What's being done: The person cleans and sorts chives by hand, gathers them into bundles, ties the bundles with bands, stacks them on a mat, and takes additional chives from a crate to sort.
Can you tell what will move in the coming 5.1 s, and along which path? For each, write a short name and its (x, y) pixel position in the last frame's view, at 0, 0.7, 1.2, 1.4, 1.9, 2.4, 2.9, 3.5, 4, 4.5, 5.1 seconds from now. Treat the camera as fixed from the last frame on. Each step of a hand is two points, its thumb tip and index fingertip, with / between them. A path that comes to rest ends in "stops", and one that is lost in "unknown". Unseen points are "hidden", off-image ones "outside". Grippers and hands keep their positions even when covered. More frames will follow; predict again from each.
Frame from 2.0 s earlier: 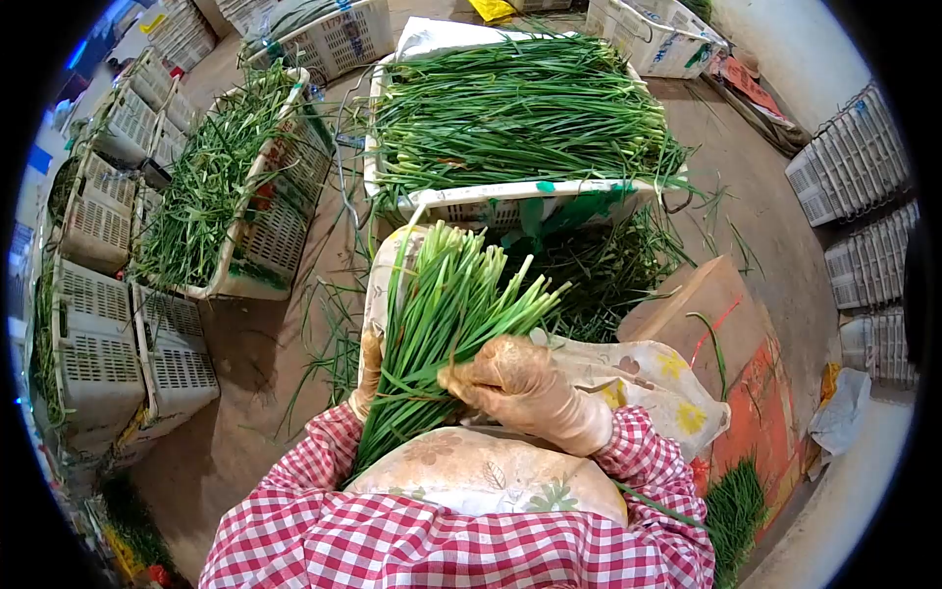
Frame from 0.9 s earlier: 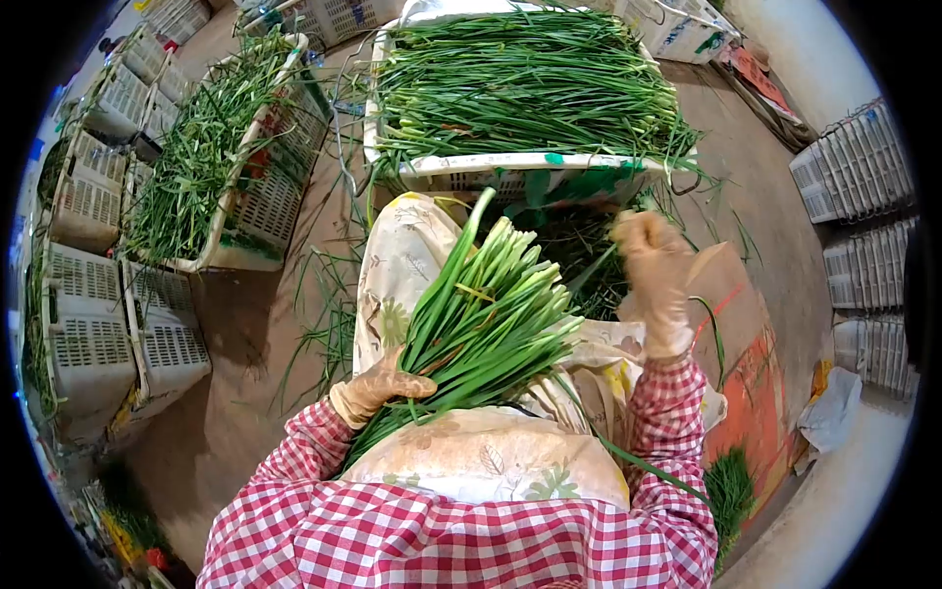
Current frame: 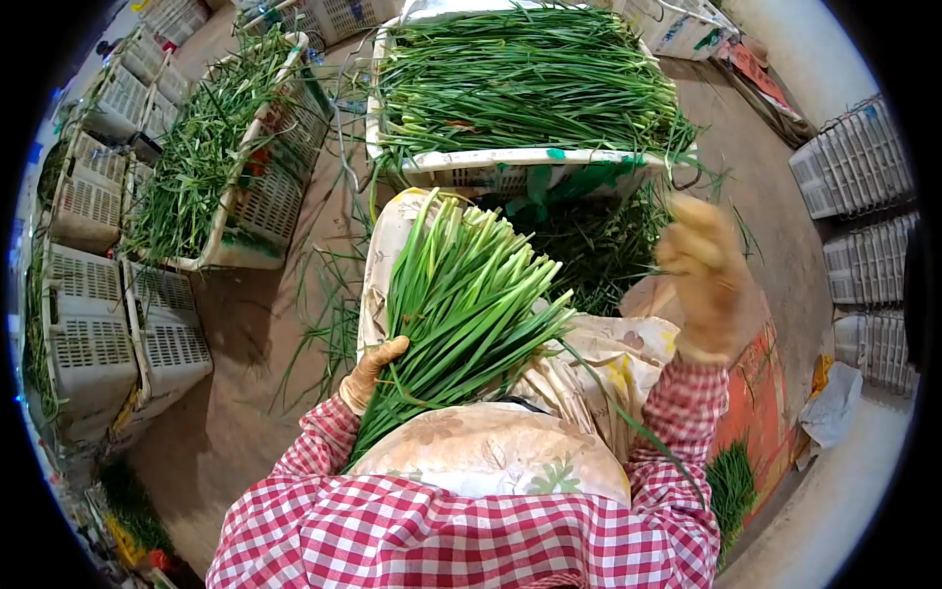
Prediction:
large bunch of green chives: (453, 321) (461, 324) (475, 327) (467, 325) (475, 326) (471, 330) (459, 345) (467, 320) stops
left hand: (398, 341)/(427, 339) (403, 355)/(438, 345) (416, 353)/(439, 345) (415, 335)/(445, 336) (423, 349)/(434, 340) (421, 327)/(443, 332) (418, 354)/(428, 332) (404, 323)/(434, 327) (400, 325)/(430, 327) stops
right hand: (712, 224)/(685, 204) (541, 269)/(550, 264) (563, 240)/(554, 201) (547, 257)/(567, 256) (627, 210)/(641, 168) (678, 213)/(683, 191) (469, 247)/(483, 238) (788, 174)/(788, 156) (571, 247)/(572, 245) (562, 266)/(571, 257) (572, 274)/(566, 257)

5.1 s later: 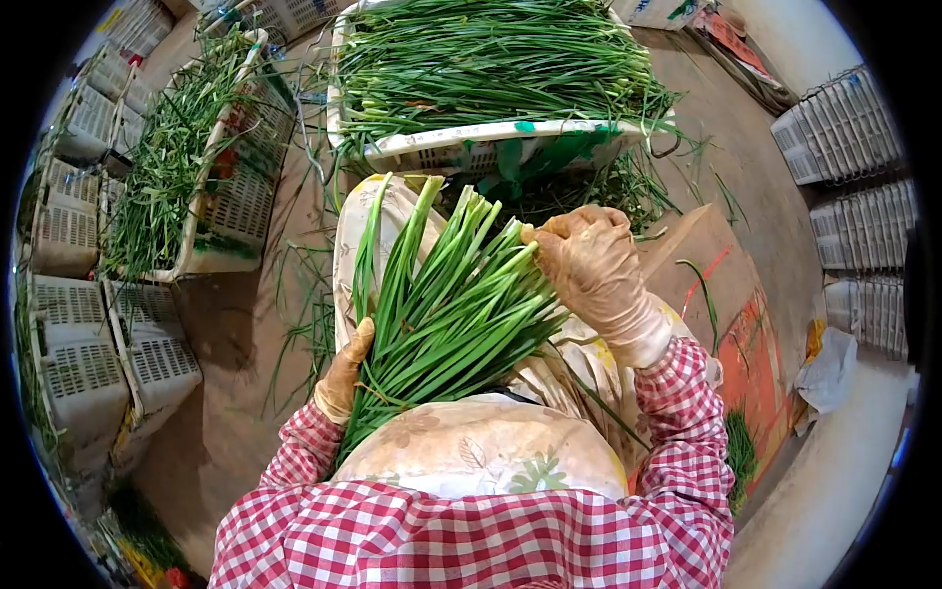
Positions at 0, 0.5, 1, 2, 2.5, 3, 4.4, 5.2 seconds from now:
large bunch of green chives: (442, 312) (442, 318) (443, 324) (439, 320) (437, 313) (443, 313) (439, 313) (415, 304)
left hand: (364, 318)/(406, 322) (365, 318)/(406, 323) (370, 331)/(411, 327) (354, 320)/(402, 306) (331, 317)/(406, 295) (329, 318)/(403, 295) (325, 331)/(402, 306) (315, 324)/(385, 287)
right hand: (544, 251)/(535, 233) (605, 170)/(637, 130) (666, 153)/(675, 159) (669, 152)/(669, 159) (513, 255)/(519, 237) (555, 208)/(545, 210) (507, 249)/(518, 246) (486, 259)/(496, 255)

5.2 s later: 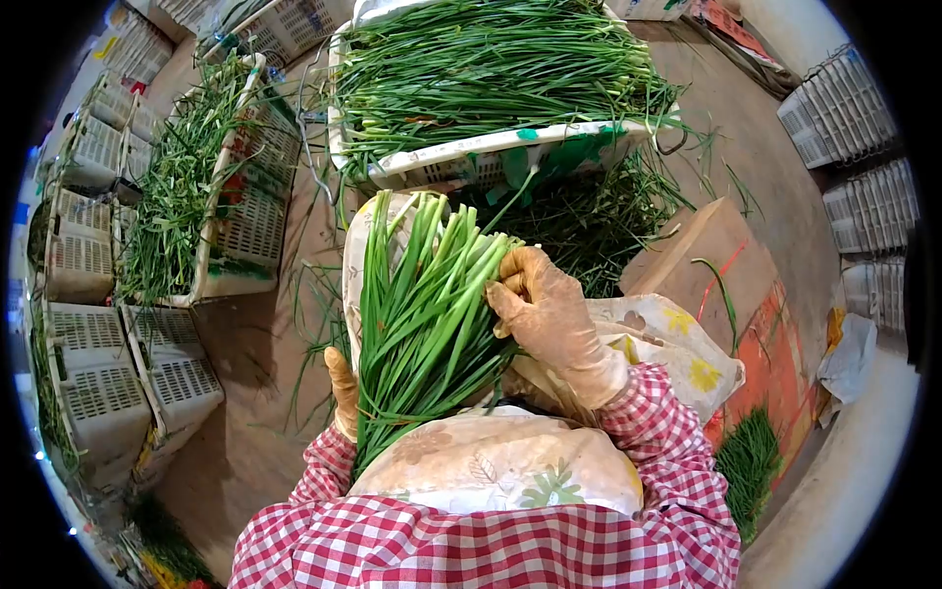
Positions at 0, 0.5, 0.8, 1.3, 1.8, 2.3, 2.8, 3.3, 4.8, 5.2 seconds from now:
large bunch of green chives: (424, 324) (441, 327) (445, 324) (446, 327) (445, 328) (446, 330) (432, 330) hidden hidden hidden
small handful of chive stalks: hidden hidden hidden hidden hidden hidden hidden (673, 248) (517, 272) (607, 184)
left hand: (325, 349)/(394, 308) (336, 347)/(405, 312) (334, 346)/(408, 312) (344, 341)/(415, 307) (336, 346)/(408, 313) (335, 348)/(409, 309) (318, 366)/(384, 321) unknown
right hand: (489, 278)/(500, 272) (550, 290)/(543, 280) (552, 273)/(559, 262) (531, 276)/(532, 243) (642, 189)/(641, 159) (611, 196)/(619, 193) (534, 280)/(495, 310) (666, 177)/(656, 203) (532, 245)/(510, 234) (661, 158)/(653, 151)

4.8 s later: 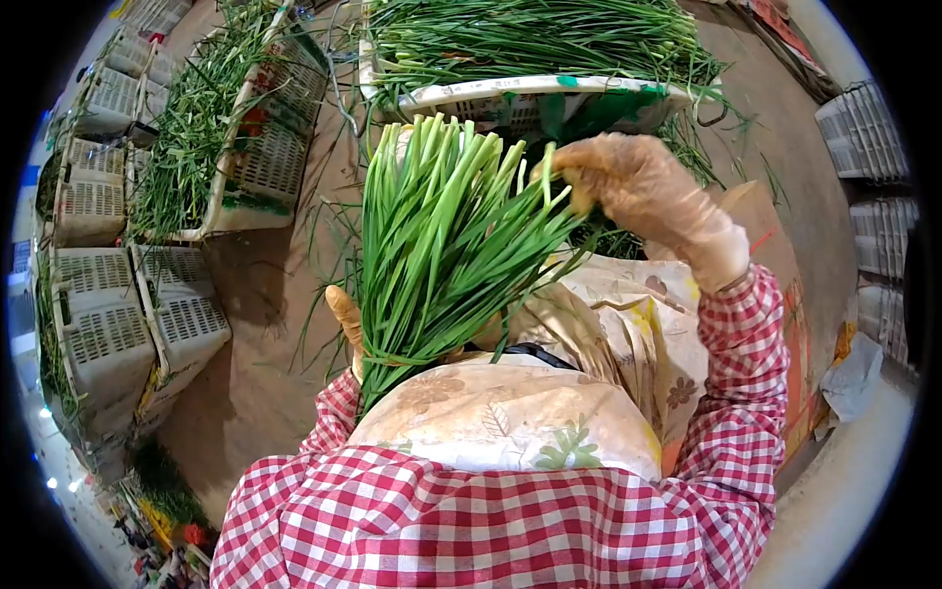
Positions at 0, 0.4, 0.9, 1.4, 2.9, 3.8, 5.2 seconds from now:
large bunch of green chives: hidden hidden hidden hidden (400, 227) (398, 227) (500, 246)
small handful of chive stalks: (556, 206) (650, 139) (652, 126) (535, 297) (694, 255) (657, 225) (694, 252)
right hand: (575, 178)/(552, 165) (707, 121)/(698, 113) (752, 117)/(749, 105) (518, 320)/(519, 306) (742, 126)/(723, 122) (649, 136)/(635, 128) (708, 152)/(681, 168)

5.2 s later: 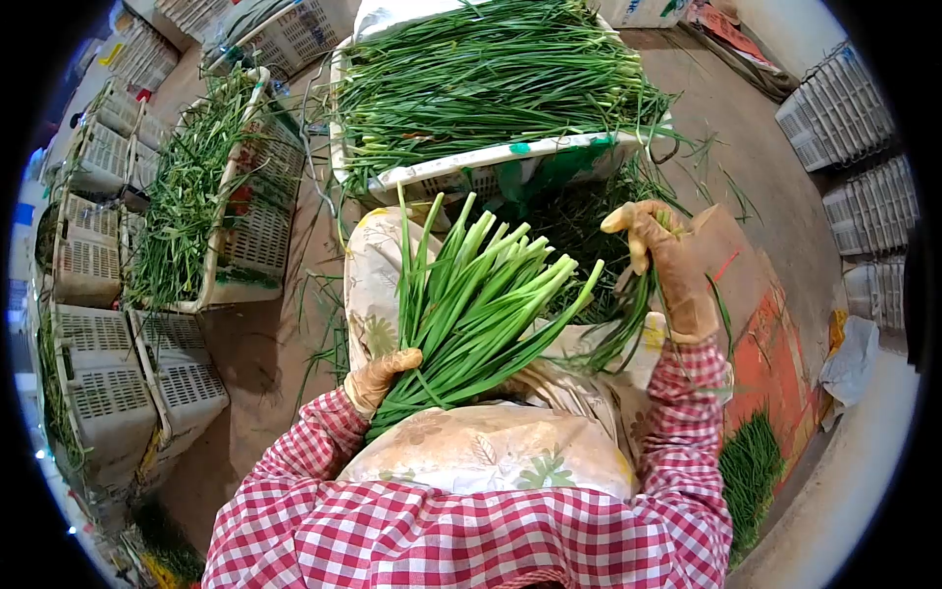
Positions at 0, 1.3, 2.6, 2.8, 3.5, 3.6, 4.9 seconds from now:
large bunch of green chives: (464, 317) (429, 325) (406, 338) (410, 330) (425, 340) (430, 339) (438, 336)
small handful of chive stalks: (633, 302) (717, 216) (544, 278) (544, 292) (546, 268) (532, 268) (565, 193)
left hand: (415, 353)/(441, 335) (349, 349)/(404, 325) (351, 328)/(405, 312) (339, 326)/(399, 302) (335, 341)/(401, 315) (339, 339)/(400, 312) (340, 326)/(390, 302)
right hand: (637, 208)/(615, 226) (705, 119)/(709, 113) (437, 327)/(446, 314) (444, 371)/(450, 359) (483, 262)/(480, 236) (489, 266)/(479, 239) (620, 157)/(618, 165)

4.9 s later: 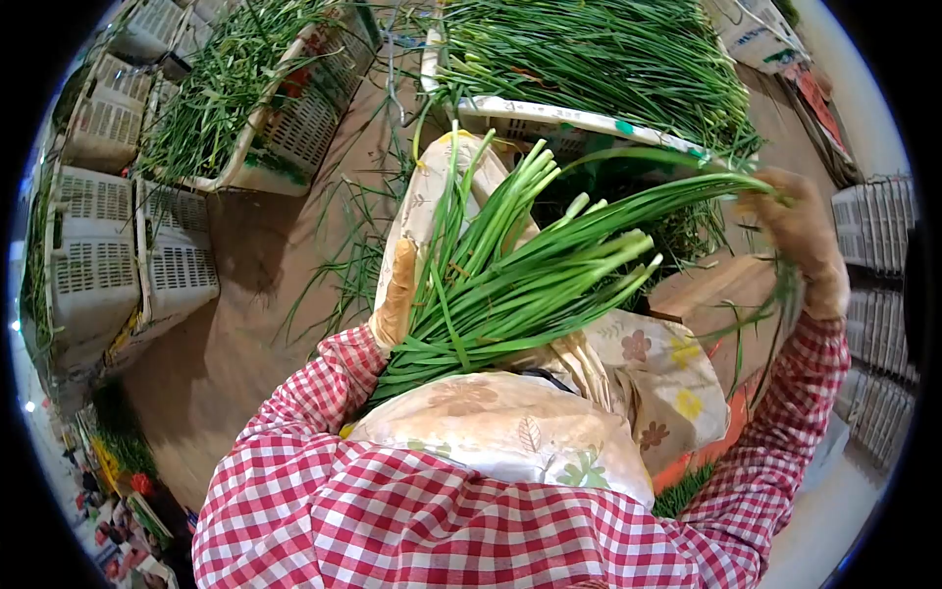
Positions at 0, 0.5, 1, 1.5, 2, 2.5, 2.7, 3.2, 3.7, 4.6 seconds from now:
large bunch of green chives: (500, 287) (464, 236) (339, 219) (472, 185) (536, 241) (494, 219) (494, 225) (509, 237) (536, 209) (565, 254)
small handful of chive stalks: (684, 194) (723, 137) (719, 166) (609, 247) (645, 244) (631, 286) (669, 315) (698, 265) (695, 283) (709, 296)
left hand: (396, 245)/(452, 234) (349, 231)/(440, 215) (252, 260)/(323, 202) (373, 194)/(475, 184) (440, 197)/(532, 207) (410, 196)/(523, 207) (411, 193)/(525, 205) (401, 216)/(511, 219) (426, 203)/(531, 217) (492, 219)/(586, 246)
right hand: (749, 187)/(740, 192) (797, 177)/(789, 174) (780, 197)/(770, 202) (663, 262)/(654, 267) (662, 249)/(652, 251) (660, 267)/(647, 244) (682, 255)/(679, 200) (772, 185)/(779, 147) (570, 270)/(598, 213) (832, 302)/(776, 204)

